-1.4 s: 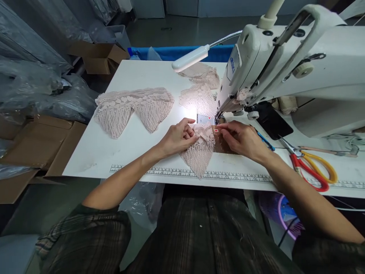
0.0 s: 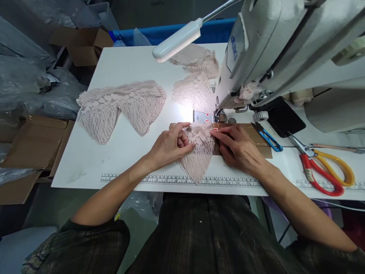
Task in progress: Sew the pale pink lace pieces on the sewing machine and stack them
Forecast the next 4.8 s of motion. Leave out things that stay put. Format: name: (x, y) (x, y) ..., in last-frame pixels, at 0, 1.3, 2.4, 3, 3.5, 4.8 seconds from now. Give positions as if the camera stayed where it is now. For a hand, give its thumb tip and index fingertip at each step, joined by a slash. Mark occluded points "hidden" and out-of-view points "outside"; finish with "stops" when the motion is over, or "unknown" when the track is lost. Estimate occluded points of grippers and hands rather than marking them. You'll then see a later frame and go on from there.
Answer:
left hand: (192, 145)/(191, 128) (193, 146)/(192, 128) (197, 148)/(193, 128) (206, 141)/(209, 132) (207, 130)/(210, 124) (210, 131)/(211, 126)
right hand: (222, 144)/(211, 135) (226, 135)/(217, 126) (222, 150)/(207, 147) (220, 150)/(207, 146) (223, 142)/(209, 139) (222, 140)/(210, 138)

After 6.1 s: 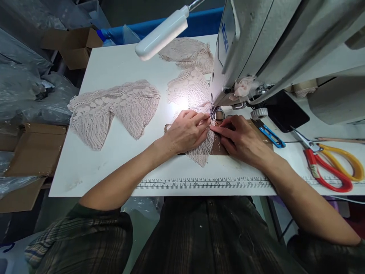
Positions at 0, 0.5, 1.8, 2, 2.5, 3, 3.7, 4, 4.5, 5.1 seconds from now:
pale pink lace piece: (200, 143) (200, 135) (201, 128) (200, 130) (199, 121) (200, 123) (200, 125) (199, 124) (196, 119) (195, 117)
left hand: (208, 131)/(210, 124) (208, 126)/(211, 117) (205, 143)/(199, 147) (208, 140)/(203, 137) (200, 139)/(208, 140) (205, 146)/(209, 145) (206, 153)/(205, 154) (200, 156)/(206, 157) (201, 160)/(205, 154) (204, 152)/(206, 142)
right hand: (221, 137)/(208, 131) (220, 136)/(210, 130) (224, 140)/(215, 133) (211, 150)/(210, 139) (222, 145)/(208, 144) (223, 148)/(211, 150) (225, 136)/(210, 131) (223, 140)/(209, 137) (223, 139)/(210, 134) (221, 136)/(211, 130)

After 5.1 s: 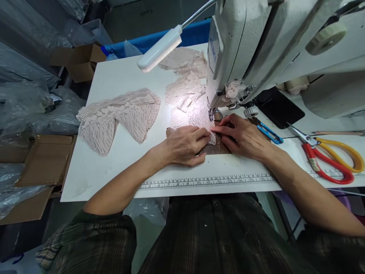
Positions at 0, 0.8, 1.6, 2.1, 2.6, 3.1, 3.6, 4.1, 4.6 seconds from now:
pale pink lace piece: (194, 119) (191, 113) (190, 105) (189, 103) (188, 99) (193, 98) (192, 94) (187, 101) (187, 101)
pale pink lace piece: (118, 113) (118, 113) (118, 113) (118, 113) (118, 113) (118, 113) (118, 113) (126, 116) (120, 120)
left hand: (205, 151)/(206, 142) (206, 145)/(209, 130) (208, 142)/(207, 123) (209, 142)/(207, 122) (205, 133)/(211, 118) (201, 108)/(192, 92) (187, 103)/(182, 86) (112, 108)/(110, 104) (111, 116)/(116, 118)
right hand: (220, 136)/(210, 130) (220, 134)/(209, 129) (219, 133)/(210, 124) (229, 110)/(224, 122) (226, 126)/(219, 123) (224, 133)/(221, 123) (224, 133)/(222, 122) (226, 140)/(219, 130) unknown

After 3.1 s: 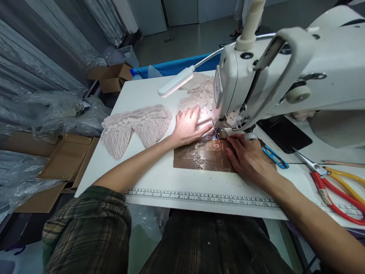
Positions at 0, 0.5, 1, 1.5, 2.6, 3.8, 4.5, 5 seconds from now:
pale pink lace piece: (136, 124) (136, 124) (142, 127) (136, 130) (191, 181) (223, 162) (203, 174) (200, 167)
left hand: (208, 125)/(201, 110) (196, 119)/(193, 104) (131, 119)/(131, 116) (130, 126)/(134, 127) (148, 129)/(150, 121) (177, 141)/(188, 130) (199, 161)/(203, 145) (191, 166)/(191, 137)
right hand: (229, 151)/(226, 141) (229, 151)/(228, 139) (231, 158)/(224, 148) unknown

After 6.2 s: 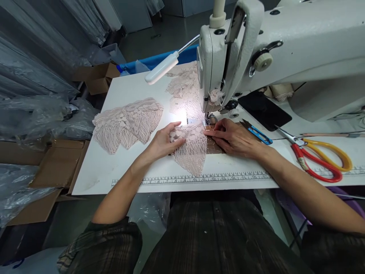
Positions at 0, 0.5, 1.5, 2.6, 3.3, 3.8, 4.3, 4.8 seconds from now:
left hand: (187, 140)/(182, 124) (186, 139)/(180, 124) (185, 137)/(179, 124) (200, 143)/(203, 131) (204, 140)/(203, 128) (203, 139)/(206, 128) (204, 138)/(206, 128) (205, 143)/(205, 134)
right hand: (214, 140)/(203, 135) (217, 135)/(206, 128) (213, 146)/(203, 143) (214, 145)/(204, 143) (215, 142)/(206, 140) (216, 142)/(207, 139) stops

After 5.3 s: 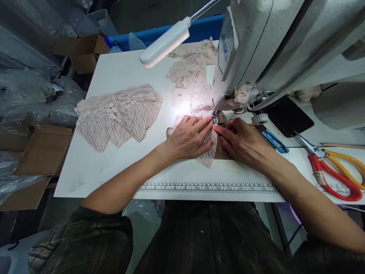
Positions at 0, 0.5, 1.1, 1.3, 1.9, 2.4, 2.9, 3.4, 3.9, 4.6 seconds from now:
pale pink lace piece: (203, 143) (203, 136) (204, 134) (203, 133) (199, 135) (199, 127) (198, 127) (199, 128) (197, 125) (196, 123)
left hand: (212, 143)/(212, 126) (211, 131)/(212, 120) (204, 135)/(205, 133) (205, 153)/(203, 152) (211, 156)/(207, 145) (207, 150)/(211, 152) (206, 151)/(208, 154) (207, 157)/(208, 158) (207, 162)/(211, 157) (207, 156)/(211, 144)
right hand: (222, 138)/(214, 132) (222, 139)/(211, 133) (232, 132)/(222, 124) (231, 132)/(223, 128) (214, 152)/(215, 153) (223, 140)/(213, 129) (223, 140)/(212, 130) (223, 143)/(211, 139) (223, 144)/(212, 138) (222, 140)/(212, 132)

